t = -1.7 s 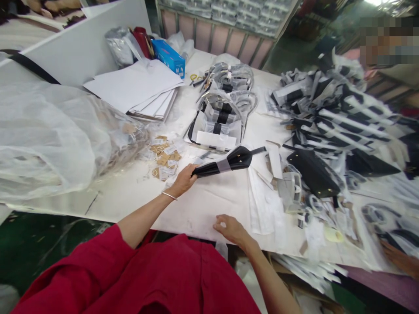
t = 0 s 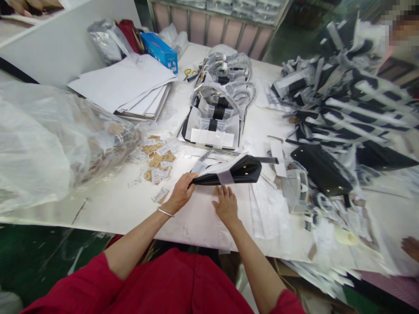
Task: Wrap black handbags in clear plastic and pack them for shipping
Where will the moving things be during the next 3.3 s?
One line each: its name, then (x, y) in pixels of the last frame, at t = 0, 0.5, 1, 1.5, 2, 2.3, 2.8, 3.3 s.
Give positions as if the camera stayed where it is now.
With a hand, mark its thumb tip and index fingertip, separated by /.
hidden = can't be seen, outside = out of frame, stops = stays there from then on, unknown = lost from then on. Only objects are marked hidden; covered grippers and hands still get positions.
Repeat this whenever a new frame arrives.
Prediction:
black handbag with protective wrapping: (227, 174) (230, 195) (235, 198) stops
clear plastic strip: (224, 225) (222, 224) (221, 212) (224, 212) (224, 202) stops
left hand: (195, 183)/(201, 174) (213, 211)/(219, 207) (216, 213)/(223, 209) (215, 214)/(221, 209) (220, 213)/(219, 211) (221, 216)/(218, 210) (221, 215)/(222, 213) (220, 215)/(220, 216)
right hand: (216, 202)/(218, 187) (229, 196)/(228, 199) (223, 164)/(229, 169) (227, 205)/(224, 202) (229, 247)/(221, 239) (229, 251)/(220, 239) (224, 247)/(215, 244) (224, 250)/(217, 248)

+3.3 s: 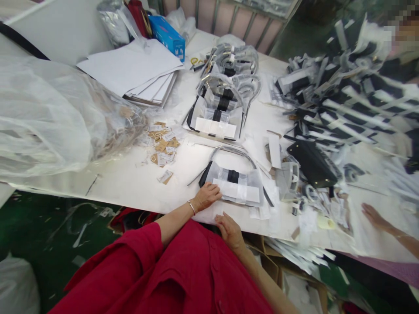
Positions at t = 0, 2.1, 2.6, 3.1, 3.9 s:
left hand: (219, 196)/(218, 196) (218, 199)/(224, 191) stops
right hand: (220, 223)/(214, 222) (299, 188)/(295, 189) unknown

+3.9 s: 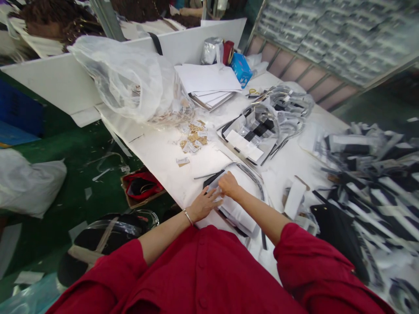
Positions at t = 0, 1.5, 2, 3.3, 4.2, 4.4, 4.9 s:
brown hang tag with white label and string: (183, 161) (185, 157) (190, 152) (188, 159) (207, 173) (211, 172) (227, 176)
left hand: (213, 205)/(223, 202) (184, 161)/(184, 158) (191, 153)/(197, 153) (192, 151)/(194, 153) (215, 173)/(214, 172) (219, 170)/(217, 170) (220, 168)/(221, 166)
right hand: (219, 194)/(220, 189) (234, 233)/(240, 228) (197, 169)/(215, 156) (203, 150)/(206, 156) (235, 169)/(233, 177) (237, 170)/(236, 175) (238, 164)/(236, 168)

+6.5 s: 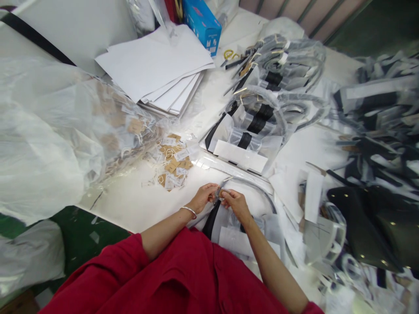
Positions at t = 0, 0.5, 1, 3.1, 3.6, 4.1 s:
black handbag with protective wrapping: (242, 234) (242, 234) (242, 234) (235, 232) (218, 238) (216, 229)
left hand: (219, 189)/(219, 189) (212, 198)/(221, 194) (212, 203)/(223, 197) (214, 223)/(213, 205) (193, 212)/(197, 197) (190, 208)/(184, 200)
right hand: (222, 194)/(220, 195) (217, 199)/(216, 191) (219, 195)/(217, 192) (228, 220)/(237, 205) (237, 240)/(240, 229) (308, 301)/(301, 300)

